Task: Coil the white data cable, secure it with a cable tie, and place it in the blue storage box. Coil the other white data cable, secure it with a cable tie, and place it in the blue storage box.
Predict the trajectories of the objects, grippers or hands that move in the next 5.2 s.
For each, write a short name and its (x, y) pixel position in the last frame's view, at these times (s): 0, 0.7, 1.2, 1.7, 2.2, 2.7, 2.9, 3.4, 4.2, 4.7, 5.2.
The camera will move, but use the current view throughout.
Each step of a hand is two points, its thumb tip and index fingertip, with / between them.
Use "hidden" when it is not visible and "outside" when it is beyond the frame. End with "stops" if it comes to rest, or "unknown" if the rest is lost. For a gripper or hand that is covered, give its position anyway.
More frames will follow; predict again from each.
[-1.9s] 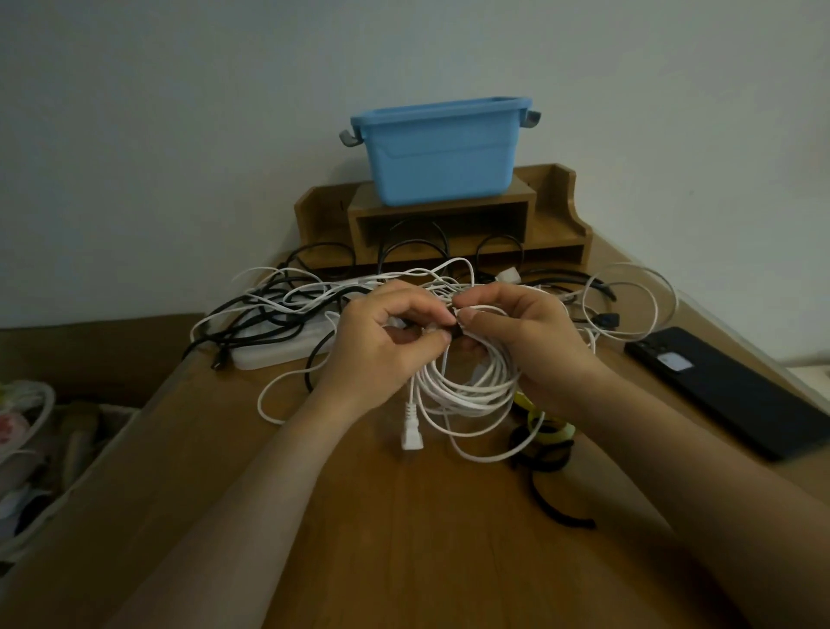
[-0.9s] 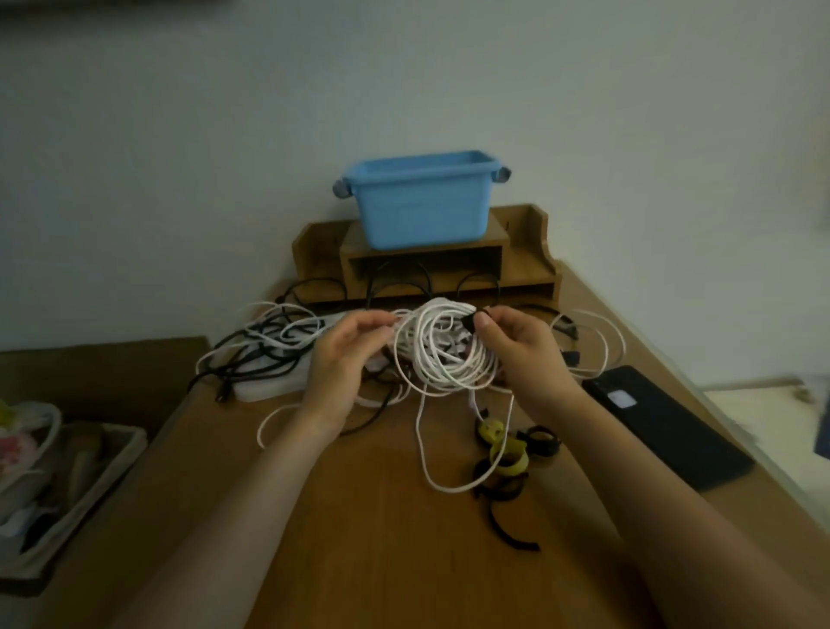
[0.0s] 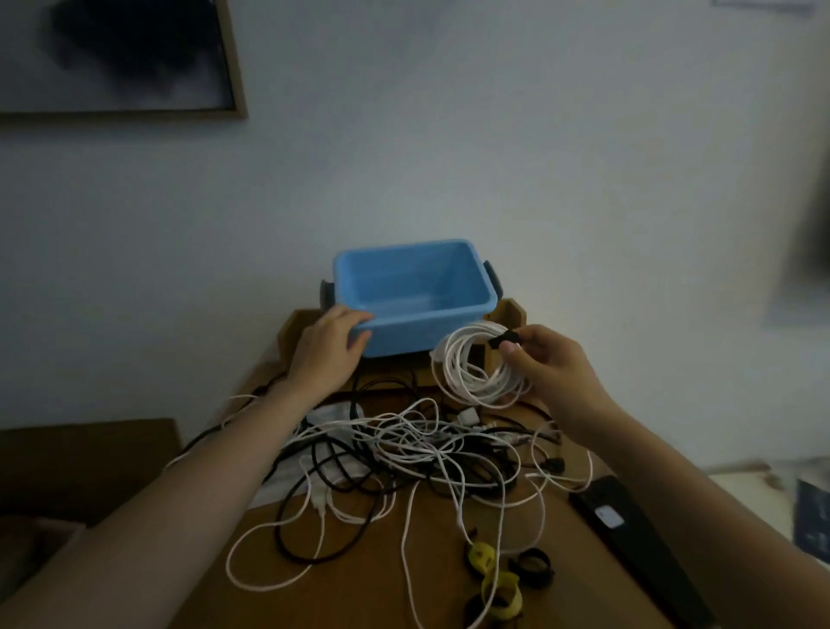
white cable coil with black tie: (479, 364) (384, 312) (383, 327) hidden hidden hidden hidden hidden hidden hidden hidden
blue plastic storage box: (412, 297) (426, 317) (414, 310) (406, 297) stops
white cable with two-prong plug: (425, 444) (425, 444) (425, 444) (425, 444) (425, 444) (425, 444) (424, 456) (409, 458) (392, 403) (398, 399) (410, 366)
left hand: (366, 330)/(368, 312) (371, 375)/(375, 356) (371, 351)/(373, 330) (356, 305)/(355, 274) (386, 413)/(394, 397) (424, 512)/(424, 448) (432, 512)/(421, 495) (403, 508)/(398, 504) (368, 355)/(389, 361) (382, 348)/(389, 355) (406, 374)/(417, 348)
right hand: (504, 347)/(499, 342) (404, 296)/(402, 297) (406, 299)/(402, 292) (435, 330)/(427, 291) (448, 409)/(443, 400) (462, 481)/(451, 459) (459, 438)/(462, 443) (455, 400)/(456, 404) (468, 350)/(456, 346) (424, 349)/(415, 366) (453, 326)/(431, 333)

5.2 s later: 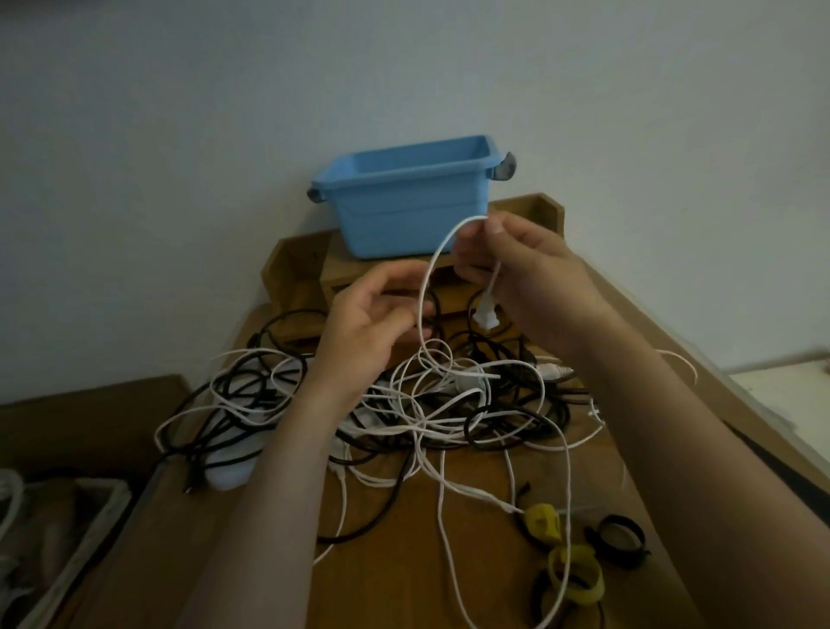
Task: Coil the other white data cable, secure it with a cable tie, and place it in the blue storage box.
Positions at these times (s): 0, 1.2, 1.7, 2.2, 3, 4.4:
white cable with two-prong plug: (427, 292) (371, 311) (403, 330) (418, 349) (410, 340) (387, 321)
left hand: (424, 304)/(434, 266) (333, 255)/(374, 253) (416, 295)/(446, 287) (437, 322)/(448, 356) (411, 322)/(419, 328) (359, 261)/(398, 293)
right hand: (483, 229)/(452, 242) (416, 356)/(413, 407) (445, 318)/(432, 305) (443, 311)/(436, 289) (437, 327)/(441, 336) (501, 197)/(490, 172)

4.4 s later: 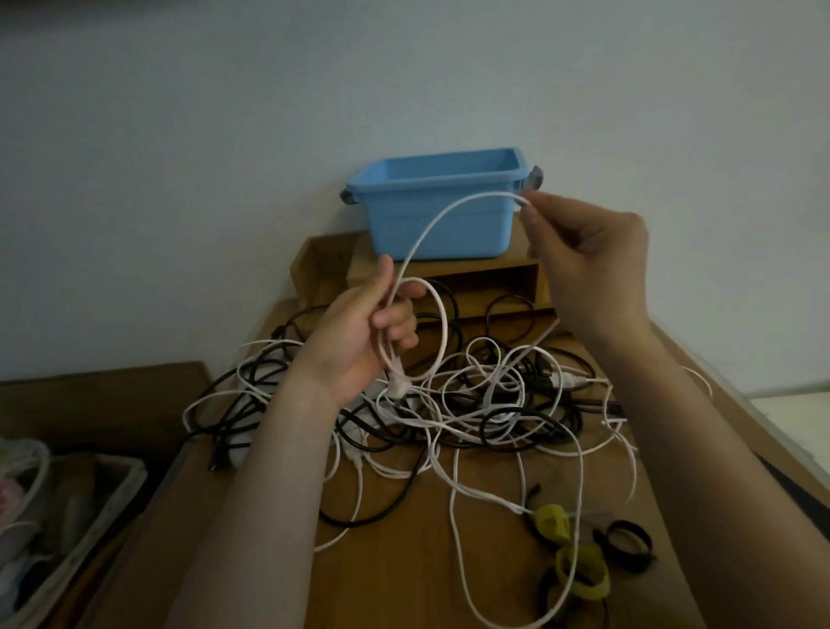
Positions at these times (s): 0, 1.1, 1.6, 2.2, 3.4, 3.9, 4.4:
white cable with two-prong plug: (412, 320) (421, 319) (382, 294) (348, 309) (333, 302) (432, 322) (408, 342)
left hand: (393, 262)/(429, 294) (387, 256)/(430, 321) (326, 242)/(341, 258) (341, 272)/(353, 247) (314, 261)/(329, 249) (438, 319)/(444, 343) (421, 310)/(414, 345)
right hand: (531, 209)/(522, 186) (459, 272)/(455, 301) (477, 301)/(470, 306) (434, 356)/(424, 355) (464, 328)/(459, 333) (434, 346)/(434, 355) (465, 345)/(451, 353)

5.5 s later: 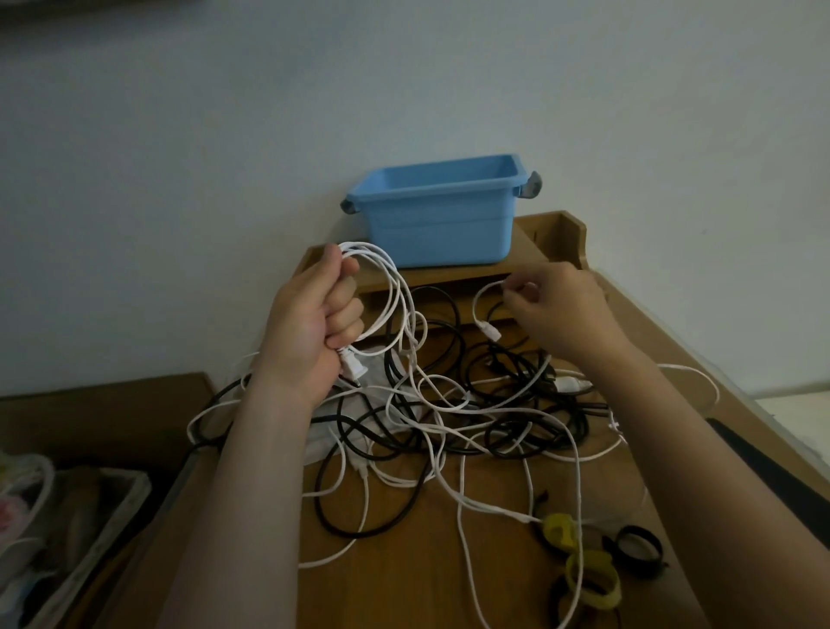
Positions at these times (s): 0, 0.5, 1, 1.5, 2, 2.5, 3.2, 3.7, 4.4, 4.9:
white cable with two-prong plug: (376, 298) (381, 300) (349, 296) (355, 305) (420, 340) (376, 306) (299, 316) (361, 294) (383, 311) (322, 313)
left hand: (336, 249)/(358, 272) (337, 246)/(372, 264) (293, 258)/(315, 244) (356, 259)/(361, 234) (434, 332)/(453, 326) (347, 266)/(344, 306) (240, 288)/(267, 297) (319, 244)/(371, 249) (424, 319)/(425, 307) (315, 286)/(329, 292)
right hand: (513, 286)/(504, 277) (420, 332)/(421, 340) (495, 284)/(496, 299) (443, 350)/(442, 348) (450, 364)/(450, 360) (450, 360)/(432, 309) (601, 253)/(583, 263) (480, 296)/(475, 267) (434, 335)/(439, 356) (486, 313)/(484, 310)

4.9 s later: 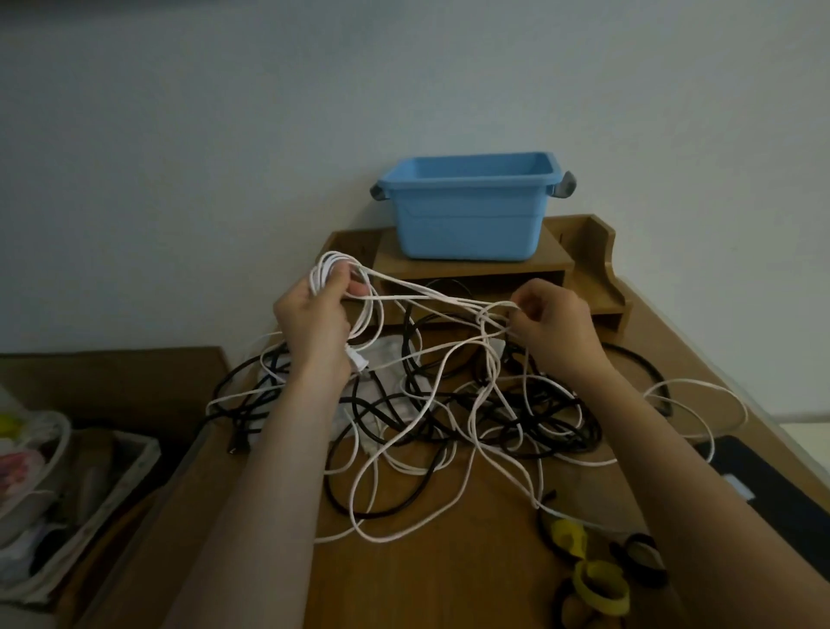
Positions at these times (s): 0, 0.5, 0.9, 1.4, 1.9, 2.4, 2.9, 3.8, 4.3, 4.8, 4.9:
white cable with two-prong plug: (348, 296) (402, 295) (376, 198) outside outside outside outside (216, 328) (383, 268) (366, 267) (367, 283)
left hand: (343, 268)/(357, 275) (403, 251)/(429, 274) (353, 114)/(349, 154) outside outside outside outside (221, 274)/(226, 295) (381, 201)/(363, 227) (333, 199)/(365, 200) (338, 231)/(358, 220)
right hand: (510, 310)/(507, 307) (456, 309)/(445, 296) (480, 223)/(468, 262) (479, 181)/(467, 175) outside (543, 115)/(519, 102) (500, 138)/(511, 171) (719, 239)/(696, 238) (487, 272)/(475, 230) (518, 313)/(522, 331) (523, 327)/(526, 343)

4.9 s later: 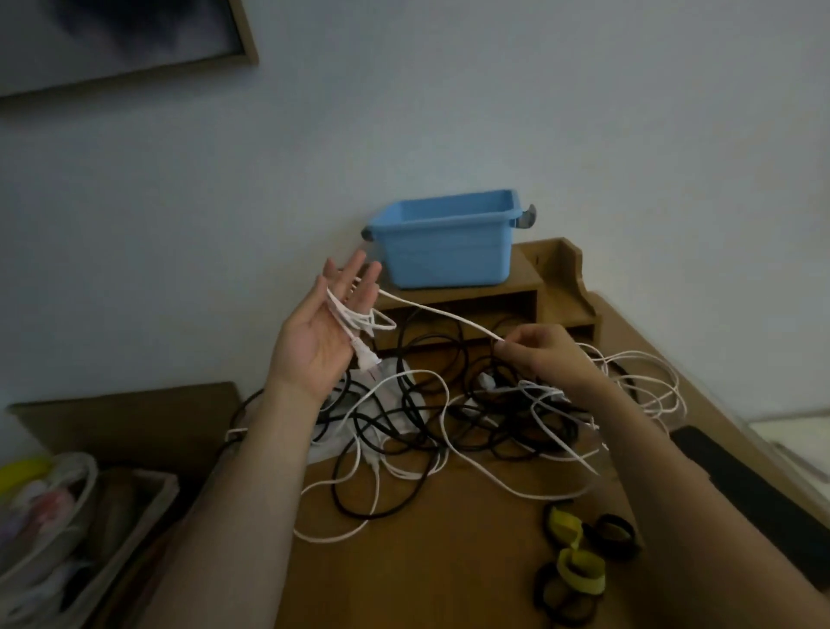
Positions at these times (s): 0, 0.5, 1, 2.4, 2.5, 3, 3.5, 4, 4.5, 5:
white cable with two-prong plug: (359, 315) (401, 345) (445, 366) (439, 322) (442, 325) (413, 332) (306, 337) (415, 335) (407, 332) (329, 336)
left hand: (332, 275)/(348, 265) (407, 323)/(425, 317) (446, 326)/(448, 355) (421, 302)/(443, 304) (408, 294)/(438, 310) (374, 285)/(382, 330) (273, 323)/(289, 317) (421, 329)/(433, 342) (381, 301)/(388, 319) (312, 308)/(327, 308)
right hand: (497, 343)/(502, 357) (454, 389)/(452, 390) (451, 321)/(455, 309) (449, 325)/(447, 331) (442, 340)/(444, 335) (436, 335)/(432, 344) (490, 360)/(491, 365) (457, 334)/(451, 343) (486, 323)/(496, 327) (488, 372)/(492, 369)

